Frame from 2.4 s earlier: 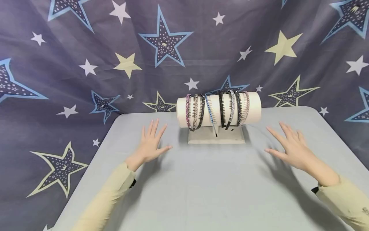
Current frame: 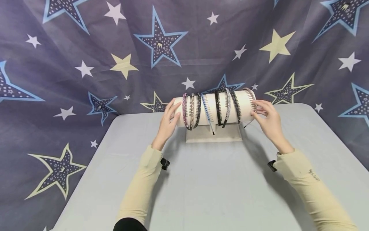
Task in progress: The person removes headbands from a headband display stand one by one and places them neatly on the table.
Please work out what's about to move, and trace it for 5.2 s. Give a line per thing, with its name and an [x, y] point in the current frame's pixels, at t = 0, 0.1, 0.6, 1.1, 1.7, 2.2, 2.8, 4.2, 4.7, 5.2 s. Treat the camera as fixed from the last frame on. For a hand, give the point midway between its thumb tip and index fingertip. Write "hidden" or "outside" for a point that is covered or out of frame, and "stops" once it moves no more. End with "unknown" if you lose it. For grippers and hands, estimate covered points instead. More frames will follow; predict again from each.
pink beaded toothed headband: [254, 101] [255, 101] [256, 101] [259, 101] [270, 98] [275, 101] [266, 113] [263, 123] [263, 125] [260, 127]
right hand: [247, 107] [248, 107] [249, 107] [253, 106] [265, 103] [276, 108] [276, 120] [274, 129] stops

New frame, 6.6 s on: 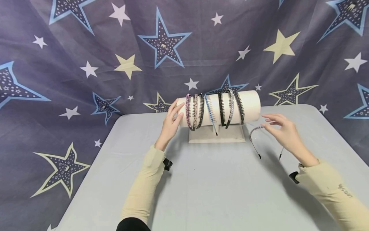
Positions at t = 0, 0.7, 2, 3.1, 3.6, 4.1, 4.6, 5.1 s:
black toothed headband: [240, 105] [240, 105] [240, 105] [253, 102] [258, 100] [261, 100] [266, 100] [272, 99]
right hand: [258, 120] [242, 120] [234, 114] [247, 111] [251, 110] [255, 109] [260, 108] [266, 107]

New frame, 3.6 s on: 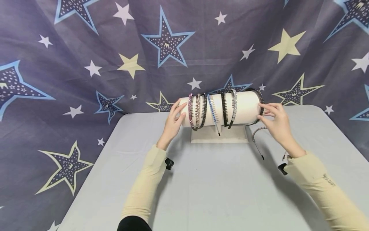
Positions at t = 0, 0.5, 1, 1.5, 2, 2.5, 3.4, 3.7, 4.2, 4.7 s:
black toothed headband: [262, 101] [265, 101] [270, 100] [276, 99] [281, 100] [288, 102] [298, 110] [303, 115] [309, 119] [312, 123]
right hand: [254, 111] [258, 110] [264, 109] [270, 107] [278, 109] [290, 110] [309, 119] [313, 122] [319, 127] [323, 131]

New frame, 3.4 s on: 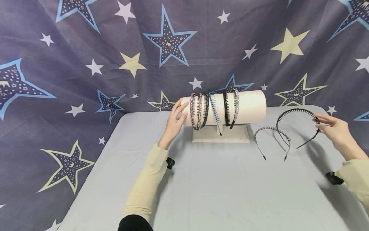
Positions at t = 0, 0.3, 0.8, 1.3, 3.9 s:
black toothed headband: [300, 110] [305, 115] [311, 120] [315, 123] [311, 131]
right hand: [311, 120] [315, 123] [321, 127] [326, 131] unknown

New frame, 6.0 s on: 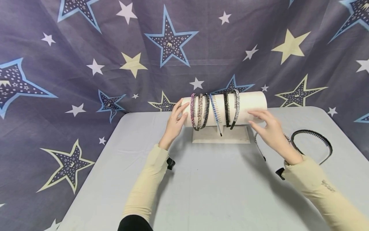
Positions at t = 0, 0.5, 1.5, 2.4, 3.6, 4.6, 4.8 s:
silver rhinestone black headband: [238, 105] [238, 105] [238, 105] [243, 103] [262, 102] [269, 101] [271, 100]
right hand: [245, 118] [236, 116] [230, 110] [235, 109] [254, 108] [260, 107] [262, 106]

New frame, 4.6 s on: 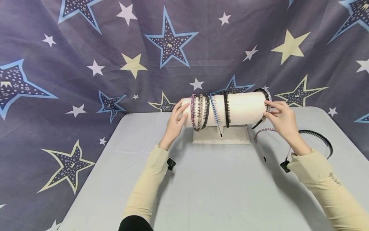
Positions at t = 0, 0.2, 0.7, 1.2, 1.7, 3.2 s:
silver rhinestone black headband: [269, 101] [271, 101] [281, 100] [290, 101] [291, 104] [307, 135]
right hand: [260, 107] [262, 107] [274, 108] [288, 110] [297, 117] [320, 147]

